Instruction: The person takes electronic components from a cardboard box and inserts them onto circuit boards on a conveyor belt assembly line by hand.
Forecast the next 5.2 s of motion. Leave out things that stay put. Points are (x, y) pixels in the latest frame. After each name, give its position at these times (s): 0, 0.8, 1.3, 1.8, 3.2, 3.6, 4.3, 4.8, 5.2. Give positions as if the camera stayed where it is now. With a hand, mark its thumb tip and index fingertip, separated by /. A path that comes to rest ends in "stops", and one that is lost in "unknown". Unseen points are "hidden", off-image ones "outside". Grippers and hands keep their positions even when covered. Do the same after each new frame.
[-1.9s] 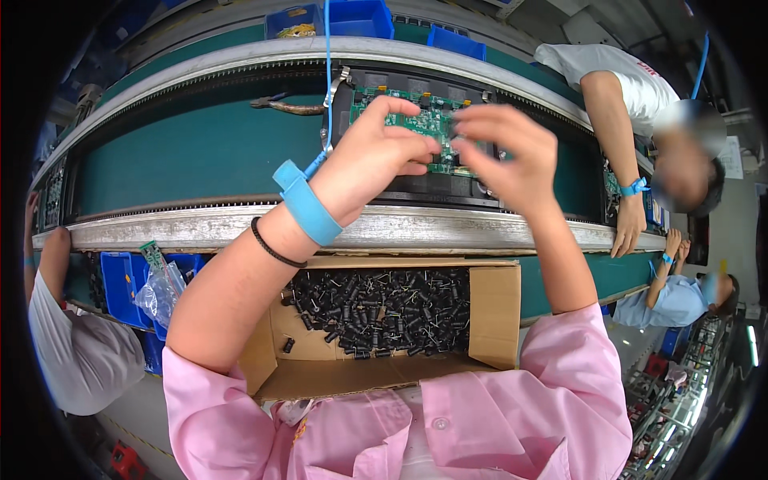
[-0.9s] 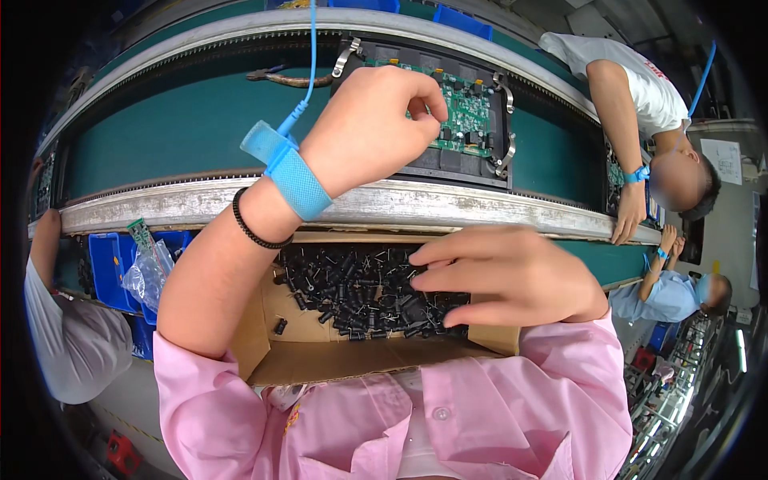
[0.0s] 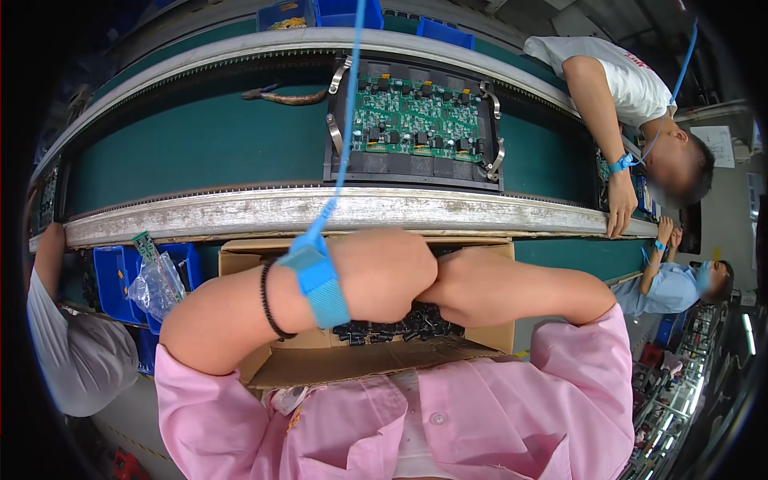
black cylindrical capacitor: hidden (453, 141) (456, 143) (459, 143) hidden hidden hidden hidden (489, 149)
left hand: (398, 293)/(392, 287) (428, 301)/(415, 292) (428, 301)/(418, 292) (426, 302)/(415, 292) (391, 289)/(390, 286) (395, 287)/(393, 290) (397, 282)/(396, 283) (400, 291)/(396, 291) (440, 259)/(435, 264)
right hand: (448, 303)/(440, 303) (460, 146)/(458, 142) (462, 143)/(460, 144) (464, 138)/(462, 140) (468, 149)/(462, 136) (471, 167)/(462, 145) (455, 200)/(441, 179) (460, 208)/(446, 190) (478, 234)/(462, 210)

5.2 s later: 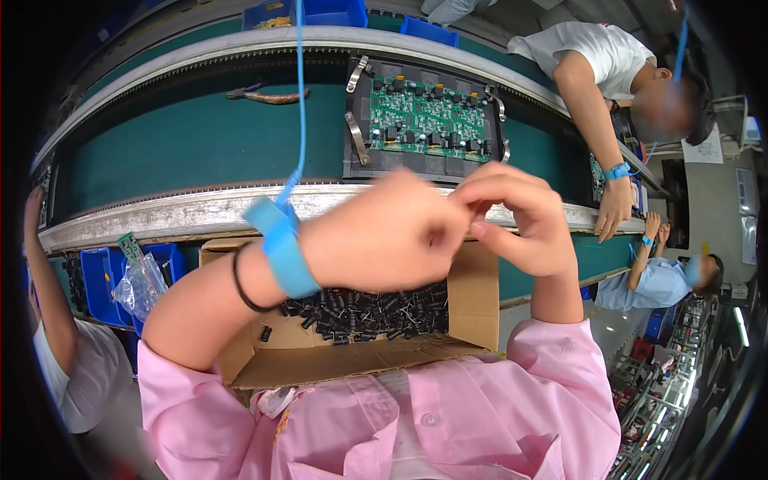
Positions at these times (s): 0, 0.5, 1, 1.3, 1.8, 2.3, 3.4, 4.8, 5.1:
black cylindrical capacitor: hidden (460, 166) (485, 98) (476, 100) (478, 101) (480, 103) hidden hidden hidden
left hand: (432, 257)/(427, 263) (446, 154)/(454, 153) (393, 304)/(390, 303) (378, 293)/(376, 297) (378, 294)/(376, 297) (381, 294)/(378, 295) (386, 292)/(381, 295) (397, 290)/(393, 290) (439, 222)/(429, 223)
right hand: (471, 232)/(455, 207) (465, 187)/(468, 157) (486, 105)/(487, 85) (479, 107)/(476, 84) (483, 109)/(476, 86) (484, 110)/(475, 85) (490, 114)/(477, 81) (485, 162)/(477, 143) (458, 251)/(453, 226)

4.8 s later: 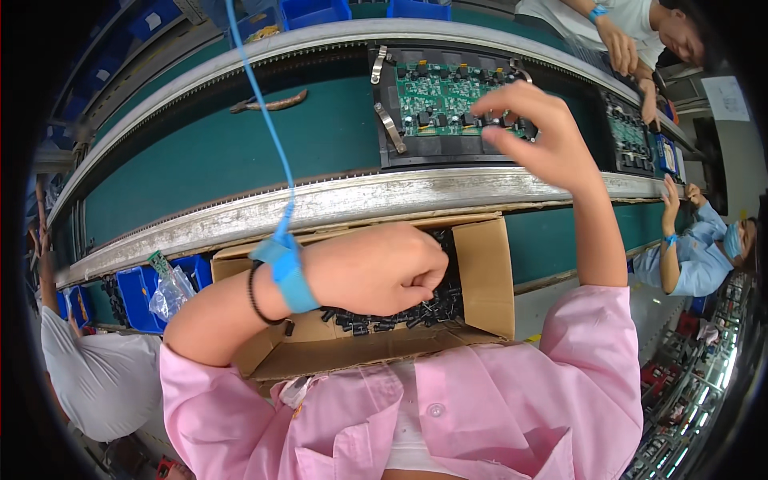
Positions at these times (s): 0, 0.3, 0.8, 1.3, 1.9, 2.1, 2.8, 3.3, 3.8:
black cylindrical capacitor: hidden (441, 230) (429, 188) (451, 169) (457, 168) (534, 111) (468, 118) stops
left hand: (414, 283)/(409, 283) (439, 212)/(428, 214) (417, 160)/(419, 158) (435, 185)/(431, 158) (438, 192)/(433, 166) (440, 248)/(449, 224) (395, 269)/(394, 270) stops
right hand: (494, 137)/(482, 118) (466, 241)/(454, 215) (442, 202)/(431, 175) (460, 193)/(450, 172) (465, 191)/(457, 167) (524, 131)/(525, 107) (474, 127)/(464, 105) stops

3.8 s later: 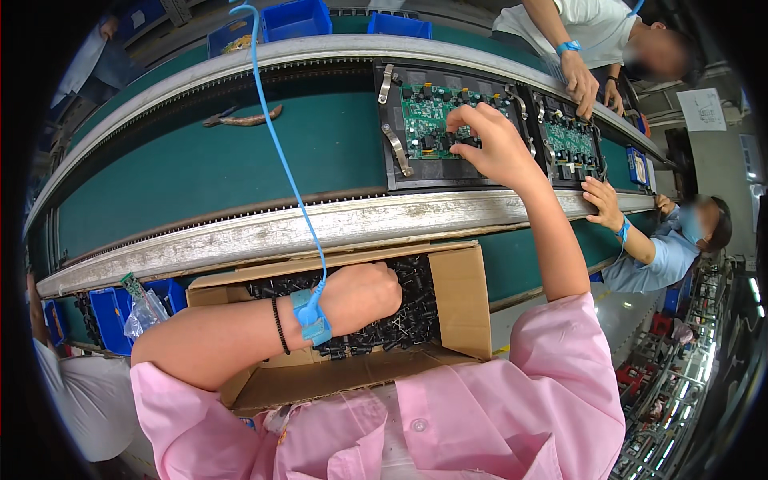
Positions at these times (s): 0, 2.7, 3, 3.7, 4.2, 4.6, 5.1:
black cylindrical capacitor: hidden hidden hidden (405, 202) (401, 202) (398, 183) (469, 99)
right hand: (462, 148)/(454, 127) (465, 149)/(461, 142) (470, 150)/(470, 144) (438, 194)/(427, 176) (407, 218)/(404, 196) (407, 200)/(406, 175) (474, 102)/(475, 97)

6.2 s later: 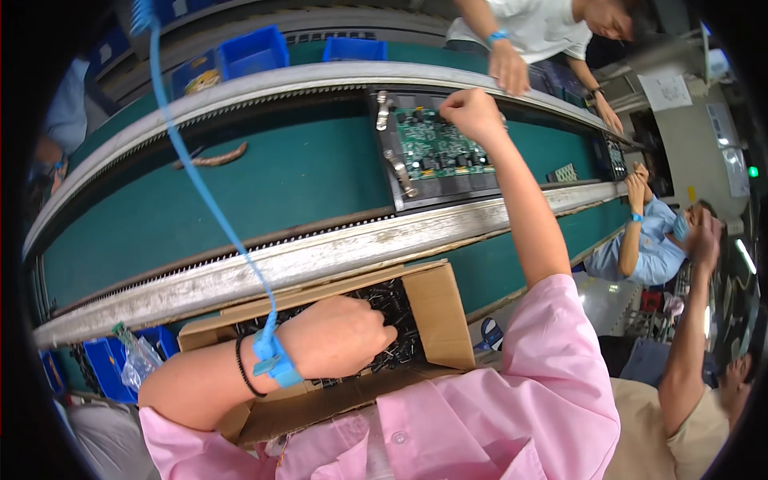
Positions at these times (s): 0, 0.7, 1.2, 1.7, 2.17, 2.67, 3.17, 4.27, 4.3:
black cylindrical capacitor: hidden hidden hidden hidden hidden (362, 239) (363, 211) (428, 111) (427, 111)
left hand: (368, 343)/(364, 338) (362, 340)/(358, 335) (346, 330)/(347, 328) (343, 330)/(341, 329) (342, 327)/(336, 325) (350, 264)/(353, 255) (348, 225)/(357, 202) unknown
right hand: (447, 115)/(446, 112) (444, 110)/(441, 112) (444, 111)/(441, 111) (446, 118)/(443, 110) (452, 123)/(445, 109) (401, 223)/(388, 210) (384, 213)/(380, 198) (432, 114)/(434, 112) (432, 114)/(433, 113)

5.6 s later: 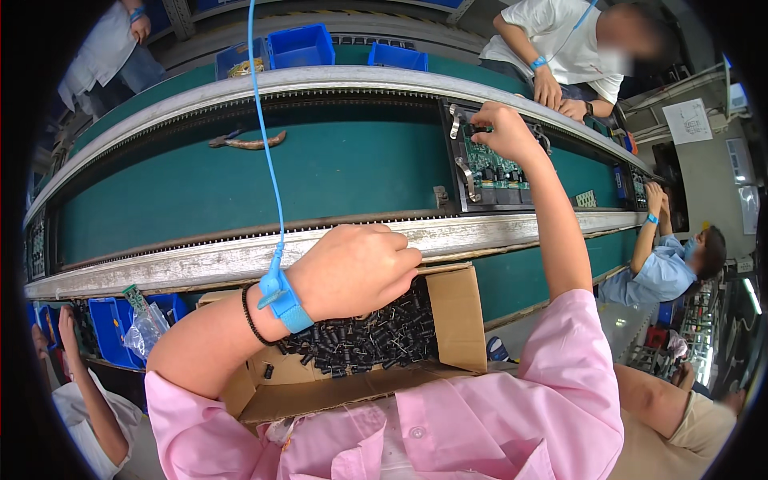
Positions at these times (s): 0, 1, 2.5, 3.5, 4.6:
black carrier tray with green circuit board: (500, 160) (500, 160) (556, 160) (594, 205) (594, 205)
left hand: (399, 269)/(398, 263) (397, 267)/(395, 263) (413, 279)/(410, 275) (391, 321)/(394, 303) (391, 324)/(390, 308)
right hand: (477, 140)/(475, 125) (479, 140)/(475, 128) (526, 171)/(529, 168) (371, 291)/(355, 291) (371, 253)/(361, 253)

